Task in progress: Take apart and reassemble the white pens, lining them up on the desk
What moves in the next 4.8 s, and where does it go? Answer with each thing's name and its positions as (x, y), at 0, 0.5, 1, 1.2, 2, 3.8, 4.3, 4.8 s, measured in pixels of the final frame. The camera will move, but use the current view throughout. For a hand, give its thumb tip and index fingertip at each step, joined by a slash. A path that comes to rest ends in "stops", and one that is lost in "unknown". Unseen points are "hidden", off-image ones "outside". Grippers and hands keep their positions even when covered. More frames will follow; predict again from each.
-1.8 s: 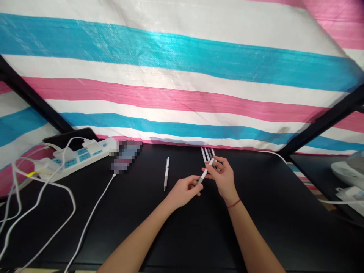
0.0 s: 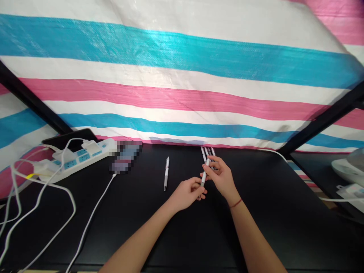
white pen with grey grip: (205, 174) (205, 174) (205, 175) (206, 175) (187, 159) hidden (221, 159) (218, 159)
white pen with grey grip: (167, 173) (167, 173) (167, 173) (167, 173) (167, 173) (168, 171) (167, 171) (177, 168)
left hand: (206, 188)/(206, 185) (207, 188)/(206, 186) (206, 188)/(207, 186) (206, 188)/(207, 185) (194, 172)/(193, 172) (173, 171)/(172, 164) (170, 171)/(171, 163) (175, 168)/(180, 164)
right hand: (207, 167)/(208, 157) (206, 167)/(208, 157) (207, 167)/(208, 157) (207, 167)/(209, 158) (194, 178)/(192, 177) unknown

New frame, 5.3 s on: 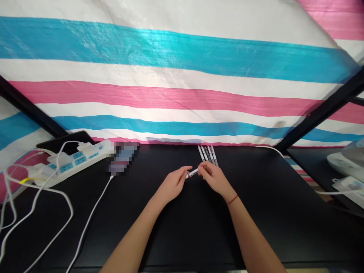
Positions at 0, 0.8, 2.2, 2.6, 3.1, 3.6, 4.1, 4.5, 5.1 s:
white pen with grey grip: (192, 173) (196, 166) (194, 163) (194, 163) (194, 163) (194, 162) (194, 164) (198, 157) (201, 154)
left hand: (187, 173)/(193, 167) (186, 171)/(187, 171) (181, 166)/(182, 163) (180, 166)/(182, 163) (180, 166)/(182, 162) (180, 166)/(182, 163) (177, 164)/(180, 173) (173, 160)/(177, 170) (177, 163)/(177, 161)
right hand: (202, 167)/(199, 167) (207, 164)/(205, 163) (214, 158)/(213, 165) (213, 159)/(212, 163) (214, 158)/(212, 163) (214, 158)/(213, 159) (214, 159)/(213, 159) (221, 156)/(220, 156) (226, 154)/(224, 155)

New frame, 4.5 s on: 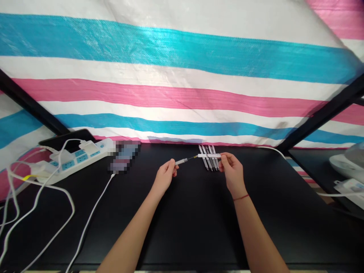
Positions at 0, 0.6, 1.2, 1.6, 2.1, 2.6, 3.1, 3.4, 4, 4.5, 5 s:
left hand: (174, 160)/(178, 170) (178, 162)/(178, 160) (179, 163)/(179, 160) (179, 163)/(179, 160) (180, 164)/(180, 160) (180, 164)/(180, 161) (183, 165)/(184, 166) (182, 163)/(183, 172) (182, 165)/(183, 164) stops
right hand: (223, 156)/(221, 156) (227, 154)/(225, 155) (227, 154)/(226, 153) (228, 154)/(226, 153) (226, 155)/(225, 154) (227, 154)/(225, 153) (219, 157)/(217, 155) (218, 157)/(217, 156) (217, 157)/(216, 163) stops

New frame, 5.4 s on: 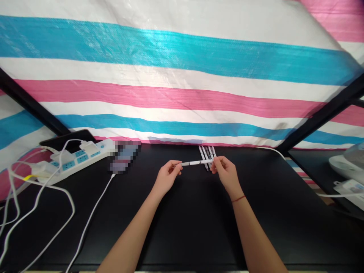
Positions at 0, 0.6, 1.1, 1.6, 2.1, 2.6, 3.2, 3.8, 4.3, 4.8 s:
white pen with grey grip: (196, 162) (196, 162) (195, 163) (195, 163) (196, 163) (204, 167) (202, 175) stops
left hand: (181, 165)/(182, 163) (181, 165)/(182, 163) (181, 165)/(182, 163) (180, 164)/(181, 163) (181, 164)/(182, 164) (195, 178)/(194, 176) (203, 187)/(204, 182) (202, 187)/(202, 186) stops
right hand: (215, 158)/(213, 162) (214, 159)/(213, 159) (214, 159)/(213, 161) (214, 159)/(213, 162) (214, 160)/(213, 161) (213, 158)/(216, 151) (205, 163)/(207, 155) stops

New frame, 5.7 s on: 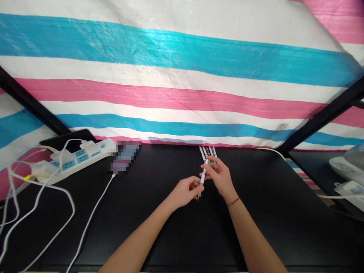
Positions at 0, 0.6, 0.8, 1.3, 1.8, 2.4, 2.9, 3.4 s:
white pen with grey grip: (203, 177) (202, 177) (202, 177) (203, 177) (203, 177) (189, 162) (189, 161) (220, 159)
left hand: (205, 188)/(203, 187) (204, 188)/(203, 188) (204, 188)/(203, 187) (203, 187)/(203, 187) (204, 187)/(203, 186) (195, 173)/(194, 171) (192, 171)/(192, 169) (192, 173)/(194, 172)
right hand: (206, 165)/(206, 158) (205, 166)/(205, 157) (206, 165)/(205, 158) (206, 165)/(206, 158) (206, 165)/(206, 158) (201, 167)/(201, 166) (191, 180)/(197, 186) (221, 168)/(225, 174)

